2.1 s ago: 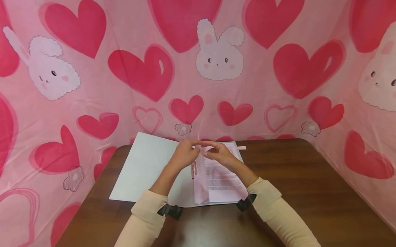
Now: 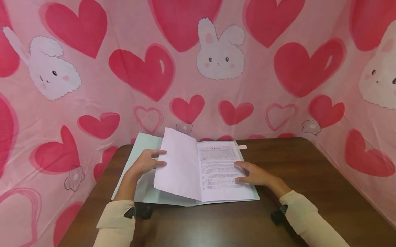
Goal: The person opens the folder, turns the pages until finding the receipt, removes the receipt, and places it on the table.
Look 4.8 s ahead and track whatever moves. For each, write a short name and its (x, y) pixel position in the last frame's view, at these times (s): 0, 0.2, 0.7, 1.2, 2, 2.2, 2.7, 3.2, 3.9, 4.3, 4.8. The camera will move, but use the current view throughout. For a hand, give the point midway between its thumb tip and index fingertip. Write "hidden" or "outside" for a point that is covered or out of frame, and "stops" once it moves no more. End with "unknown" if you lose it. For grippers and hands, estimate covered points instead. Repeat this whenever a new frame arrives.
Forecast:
white paper page: (179, 165) (178, 165) (177, 167) (176, 168) stops
left hand: (165, 158) (163, 160) (161, 163) (159, 168) (159, 177) (160, 177) (160, 179) (160, 179) (175, 179) (183, 180) (195, 183)

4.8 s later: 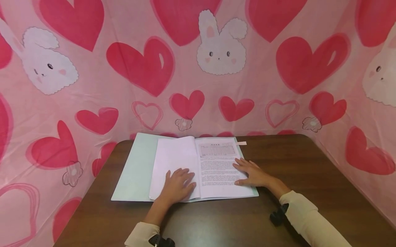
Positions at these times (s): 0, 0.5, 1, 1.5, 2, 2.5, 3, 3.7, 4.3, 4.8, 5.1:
left hand: (194, 180) (200, 186) stops

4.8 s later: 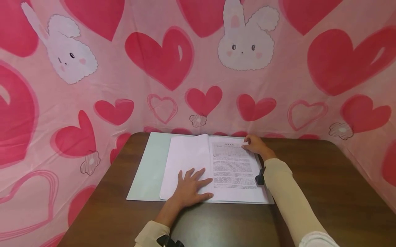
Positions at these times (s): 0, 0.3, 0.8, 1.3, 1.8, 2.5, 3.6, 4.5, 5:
small printed receipt: (231, 150) (232, 150) (232, 149) (233, 149) (235, 150) (240, 152) (250, 153) (256, 153) (259, 154)
right hand: (245, 145) (245, 146) (246, 143) (248, 144) (250, 146) (254, 146) (264, 148) (271, 149) (274, 150)

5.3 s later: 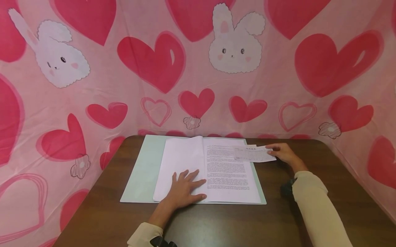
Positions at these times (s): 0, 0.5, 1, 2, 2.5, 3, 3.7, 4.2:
small printed receipt: (254, 154) (259, 155) (263, 156) (272, 158) (278, 159) stops
right hand: (269, 150) (274, 151) (278, 152) (289, 154) (295, 156) stops

